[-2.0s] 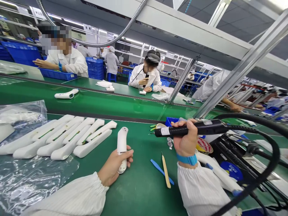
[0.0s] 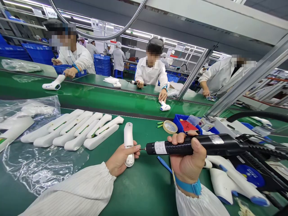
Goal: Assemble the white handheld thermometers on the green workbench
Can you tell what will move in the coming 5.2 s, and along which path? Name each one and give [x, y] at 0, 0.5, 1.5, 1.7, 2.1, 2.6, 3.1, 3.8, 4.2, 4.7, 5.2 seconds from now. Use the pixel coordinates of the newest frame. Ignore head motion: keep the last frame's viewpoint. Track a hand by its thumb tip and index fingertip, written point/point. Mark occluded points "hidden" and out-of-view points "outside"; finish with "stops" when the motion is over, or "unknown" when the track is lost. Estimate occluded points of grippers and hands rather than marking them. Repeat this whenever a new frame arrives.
black electric screwdriver: [193, 146] [192, 151] [183, 153] [182, 154] [190, 155] [193, 155] [198, 155] [198, 161] [198, 162] [202, 166] [186, 164]
left hand: [141, 145]/[137, 144] [131, 134]/[137, 144] [135, 138]/[139, 152] [136, 138]/[139, 152] [130, 132]/[136, 144] [141, 143]/[139, 146] [142, 146]/[137, 146] [141, 146]/[136, 146] [141, 146]/[136, 146] [138, 141]/[135, 144] [138, 141]/[134, 144]
right hand: [195, 139]/[192, 135] [193, 144]/[191, 138] [176, 149]/[179, 145] [174, 148]/[177, 143] [184, 148]/[187, 143] [186, 148]/[187, 142] [194, 149]/[194, 143] [195, 156]/[194, 147] [193, 158]/[194, 149] [201, 160]/[197, 150] [181, 161]/[182, 152]

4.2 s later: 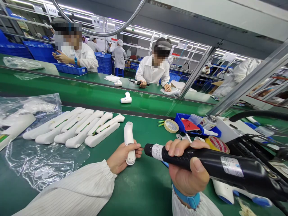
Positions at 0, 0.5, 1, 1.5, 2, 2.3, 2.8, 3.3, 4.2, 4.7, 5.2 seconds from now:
white handheld thermometer: [129, 142] [128, 140] [128, 141] [128, 141] [128, 141] [128, 141] [128, 141] [128, 141] [130, 141] [132, 143] [138, 140]
black electric screwdriver: [200, 161] [204, 166] [186, 163] [185, 163] [182, 161] [183, 162] [186, 163] [180, 160] hidden [202, 188] [210, 211]
left hand: [142, 144]/[137, 144] [139, 140]/[136, 142] [139, 139]/[135, 143] [138, 139]/[135, 142] [139, 140]/[134, 143] [139, 139]/[135, 142] [139, 140]/[135, 142] [139, 140]/[135, 143] [141, 142]/[136, 144] [137, 136]/[139, 144] [142, 146]/[140, 143]
right hand: [196, 158]/[196, 148] [204, 160]/[200, 149] [183, 160]/[184, 150] [179, 160]/[182, 151] [177, 155]/[179, 150] [178, 157]/[180, 151] [181, 158]/[182, 152] [174, 157]/[176, 151] [216, 210]/[221, 169] [206, 176]/[190, 170] [154, 124]/[154, 120]

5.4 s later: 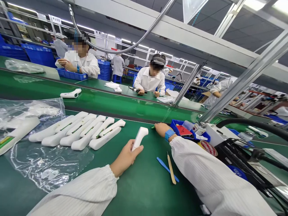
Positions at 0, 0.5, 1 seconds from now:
white handheld thermometer: [138, 140] [129, 137] [132, 139]
pair of green batteries: [153, 127] [143, 139] [137, 153]
left hand: [143, 144]/[139, 145] [129, 131]/[135, 135] [131, 133]/[138, 137]
right hand: [151, 127]/[151, 125] [141, 139]/[140, 141] [133, 152]/[136, 152]

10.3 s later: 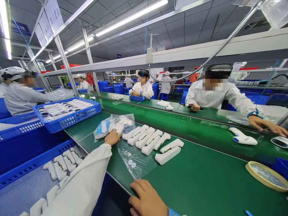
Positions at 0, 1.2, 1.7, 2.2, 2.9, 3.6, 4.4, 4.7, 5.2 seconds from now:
white handheld thermometer: [118, 130] [207, 167] [204, 169] [204, 169] [202, 169] [198, 169] [199, 172] [198, 170] [199, 166]
small strip of masking tape: hidden hidden hidden [209, 165] [208, 167] hidden hidden [213, 173] hidden
left hand: [120, 131]/[118, 130] [206, 177]/[207, 164] [202, 178]/[204, 167] [203, 177]/[205, 167] [201, 174]/[201, 167] [198, 174]/[199, 166] [196, 177]/[195, 168] [195, 175]/[195, 167] [194, 172]/[194, 161]
right hand: [130, 212]/[130, 203] [213, 168]/[213, 153] [210, 170]/[209, 155] [211, 172]/[209, 159] [208, 171]/[205, 158] [207, 169]/[205, 167] [213, 173]/[213, 173] [207, 169]/[208, 170] [209, 168]/[208, 172]

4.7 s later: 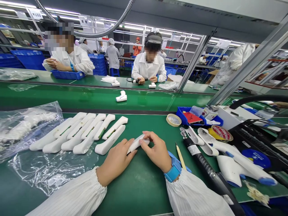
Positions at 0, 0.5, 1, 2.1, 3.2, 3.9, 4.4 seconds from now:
white handheld thermometer: [136, 144] [136, 141] [137, 138] [144, 147] [141, 156] [144, 163] [145, 164]
small strip of masking tape: [146, 141] hidden hidden [159, 125] [154, 126] [143, 128] [144, 129]
left hand: [135, 149]/[136, 140] [134, 147]/[134, 136] [132, 146]/[136, 133] [143, 153]/[144, 140] [145, 151]/[146, 146] [143, 155]/[146, 149] [142, 156]/[144, 152]
right hand: [142, 140]/[143, 140] [144, 138]/[143, 142] [143, 138]/[142, 139] [160, 127]/[152, 125] [154, 129]/[149, 132] [145, 132]/[144, 134] [145, 132]/[144, 132]

